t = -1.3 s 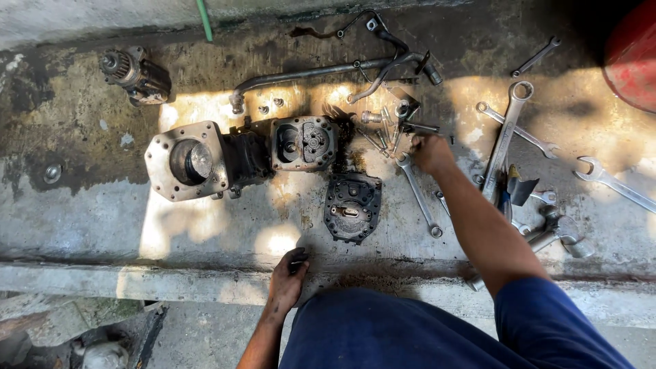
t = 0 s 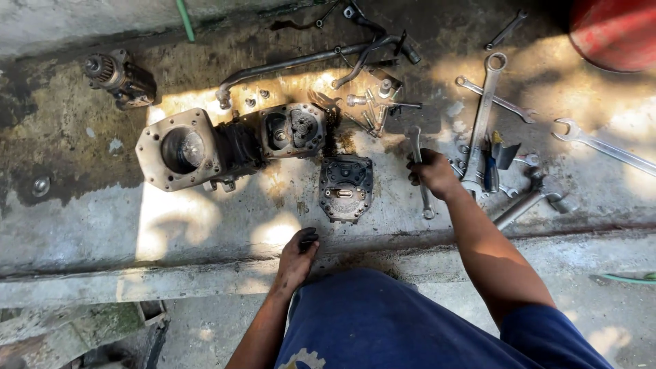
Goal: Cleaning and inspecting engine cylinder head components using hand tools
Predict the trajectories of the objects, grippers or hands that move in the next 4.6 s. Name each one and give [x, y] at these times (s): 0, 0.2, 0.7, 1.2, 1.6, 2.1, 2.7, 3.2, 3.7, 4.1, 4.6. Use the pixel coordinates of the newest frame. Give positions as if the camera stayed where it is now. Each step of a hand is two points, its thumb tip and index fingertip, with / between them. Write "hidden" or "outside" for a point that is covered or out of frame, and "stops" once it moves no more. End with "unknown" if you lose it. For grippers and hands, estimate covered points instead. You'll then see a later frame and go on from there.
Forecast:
medium combination wrench: [421, 172] [433, 177] [496, 165] [539, 173] [566, 165] [554, 160] [554, 160] [554, 160] [554, 160] [554, 160] hidden
large combination wrench: [482, 123] [482, 123] [482, 123] [482, 123] [482, 123] [471, 120] [550, 124] [592, 173] [577, 195] hidden hidden
blue-handled screwdriver: [491, 168] [491, 168] [491, 168] [491, 168] [491, 168] [481, 150] hidden hidden [561, 205] [561, 205] hidden
folded grey sandpaper piece: [507, 155] [507, 155] [518, 149] [513, 129] stops
left hand: [319, 242]/[314, 229] [319, 243]/[316, 230] [315, 244]/[311, 231] [307, 243]/[306, 231] [299, 243]/[296, 231] [308, 238]/[306, 226] [304, 238]/[302, 224] [309, 235]/[308, 223] [302, 246]/[298, 236] [301, 248]/[296, 237] [274, 252]/[269, 239]
right hand: [411, 167]/[413, 161] [432, 165]/[428, 157] [497, 161]/[501, 155] [536, 156]/[535, 158] [558, 179]/[565, 171] [454, 163]/[482, 134] [536, 175]/[546, 167] [575, 204]/[614, 200] [441, 188]/[456, 166] [446, 178]/[462, 168] [504, 147]/[506, 124]

